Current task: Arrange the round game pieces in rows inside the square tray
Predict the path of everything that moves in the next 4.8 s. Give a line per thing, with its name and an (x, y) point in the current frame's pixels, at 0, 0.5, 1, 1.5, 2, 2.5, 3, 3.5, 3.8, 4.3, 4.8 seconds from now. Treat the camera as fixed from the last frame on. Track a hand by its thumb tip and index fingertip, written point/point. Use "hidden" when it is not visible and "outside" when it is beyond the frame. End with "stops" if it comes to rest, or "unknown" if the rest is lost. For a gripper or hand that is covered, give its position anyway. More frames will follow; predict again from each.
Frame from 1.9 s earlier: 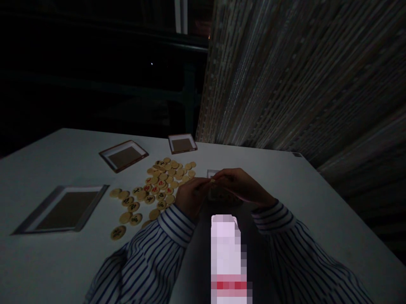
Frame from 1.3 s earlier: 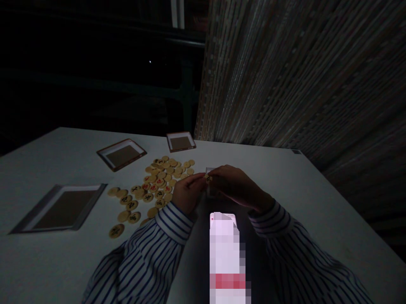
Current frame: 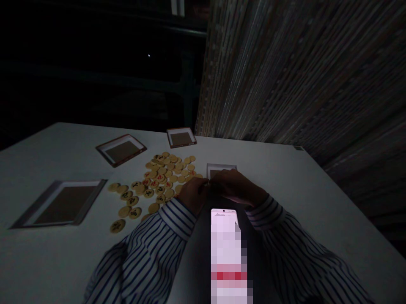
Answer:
left hand: (205, 187)/(210, 181) (206, 187)/(210, 182) (206, 187)/(211, 183) (205, 188)/(209, 181) (204, 187)/(209, 181) (204, 187)/(209, 181) (204, 188)/(209, 181) (205, 187)/(208, 181) (204, 187)/(209, 181) (203, 181)/(207, 176) (177, 170)/(176, 163)
right hand: (215, 187)/(214, 188) (216, 188)/(213, 192) (217, 188)/(209, 193) (217, 188)/(209, 191) (225, 186)/(219, 188) (228, 185)/(224, 187) (231, 187)/(227, 189) (237, 185)/(233, 187) (238, 186)/(235, 189) (237, 176)/(232, 177) (239, 166)/(231, 161)

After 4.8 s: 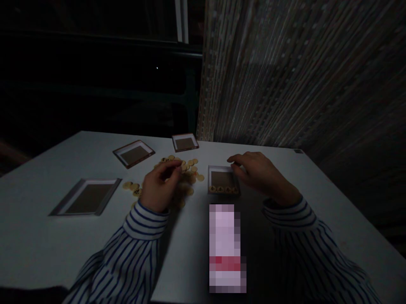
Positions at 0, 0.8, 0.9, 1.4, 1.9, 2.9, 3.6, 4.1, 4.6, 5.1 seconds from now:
round wooden game piece: (155, 211) (155, 211) (155, 211) (154, 212) (154, 212) (143, 209) (150, 216) (155, 215) (153, 216) (152, 218)
left hand: (181, 169)/(180, 163) (146, 210)/(148, 202) (150, 215)/(152, 206) (155, 221)/(158, 210) (153, 218)/(155, 209) (140, 211)/(147, 203) (152, 222)/(154, 211) (155, 222)/(157, 216) (154, 219)/(155, 213) (161, 183)/(166, 179)
right hand: (234, 166)/(228, 161) (207, 204)/(200, 194) (195, 216)/(190, 204) (171, 231)/(163, 214) (175, 233)/(166, 217) (174, 233)/(166, 220) (178, 231)/(170, 219) (176, 229)/(174, 215) unknown

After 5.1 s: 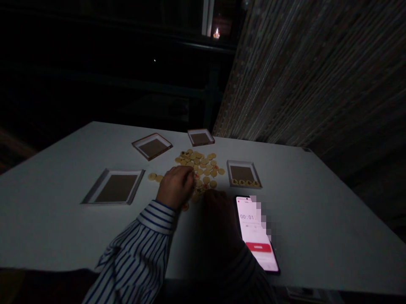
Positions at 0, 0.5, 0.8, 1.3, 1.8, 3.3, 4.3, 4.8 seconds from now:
round wooden game piece: hidden (210, 186) (212, 184) (210, 184) hidden (240, 159) (241, 167) (243, 170)
left hand: (192, 174)/(194, 171) (189, 176)/(192, 172) (201, 188)/(205, 179) (206, 193)/(211, 182) (202, 185)/(202, 176) (245, 163)/(239, 155) (243, 169)/(242, 163) (243, 168)/(242, 167)
right hand: (208, 200)/(203, 202) (213, 185)/(210, 184) (215, 185)/(212, 184) (214, 186)/(209, 185) (218, 188)/(211, 186) (277, 178)/(268, 176) (246, 171)/(242, 168) (247, 171)/(241, 166)

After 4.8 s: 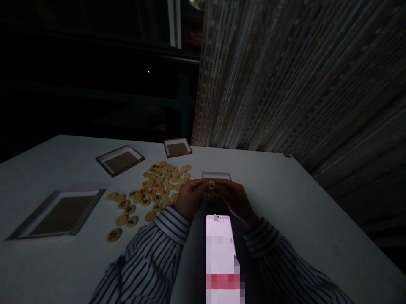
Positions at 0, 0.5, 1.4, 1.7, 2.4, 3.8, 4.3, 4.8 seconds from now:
left hand: (211, 183)/(212, 181) (209, 183)/(209, 181) (211, 184)/(210, 182) (212, 184)/(208, 184) (213, 185)/(208, 185) (206, 181)/(205, 182) (199, 182)/(201, 181) (197, 185)/(202, 182)
right hand: (215, 186)/(209, 180) (216, 186)/(211, 182) (216, 187)/(211, 182) (215, 187)/(212, 182) (215, 188)/(209, 184) (207, 189)/(204, 182) stops

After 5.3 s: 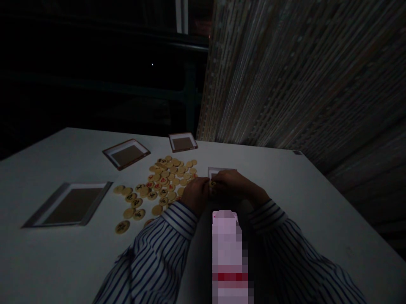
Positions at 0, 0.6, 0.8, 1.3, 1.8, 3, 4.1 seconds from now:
left hand: (208, 184)/(211, 181) (208, 185)/(212, 182) (208, 185)/(211, 181) (208, 186)/(212, 181) (208, 185)/(211, 181) (209, 197)/(214, 189) (197, 201)/(199, 201)
right hand: (216, 185)/(213, 185) (217, 186)/(214, 186) (216, 186)/(214, 186) (216, 186)/(214, 186) (219, 182)/(216, 182) (241, 196)/(236, 185) (247, 190)/(243, 187)

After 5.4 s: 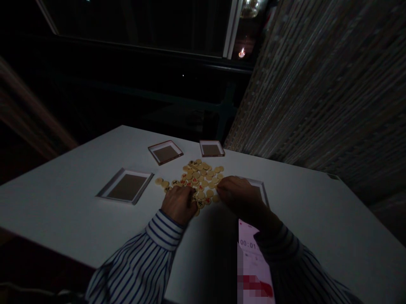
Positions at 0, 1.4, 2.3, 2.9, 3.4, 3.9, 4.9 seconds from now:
round wooden game piece: hidden (198, 191) (207, 189) (240, 180) (242, 183) (243, 184) (245, 188)
left hand: (193, 202)/(194, 193) (199, 195)/(196, 191) (209, 194)/(205, 188) (241, 182)/(239, 176) (241, 186)/(238, 180) (243, 190)/(240, 185) (245, 187)/(239, 185)
right hand: (220, 191)/(218, 190) (222, 189)/(220, 188) (246, 183)/(240, 181) (260, 180)/(255, 179) (256, 181)/(251, 181) (249, 186)/(245, 185) (250, 186)/(245, 185)

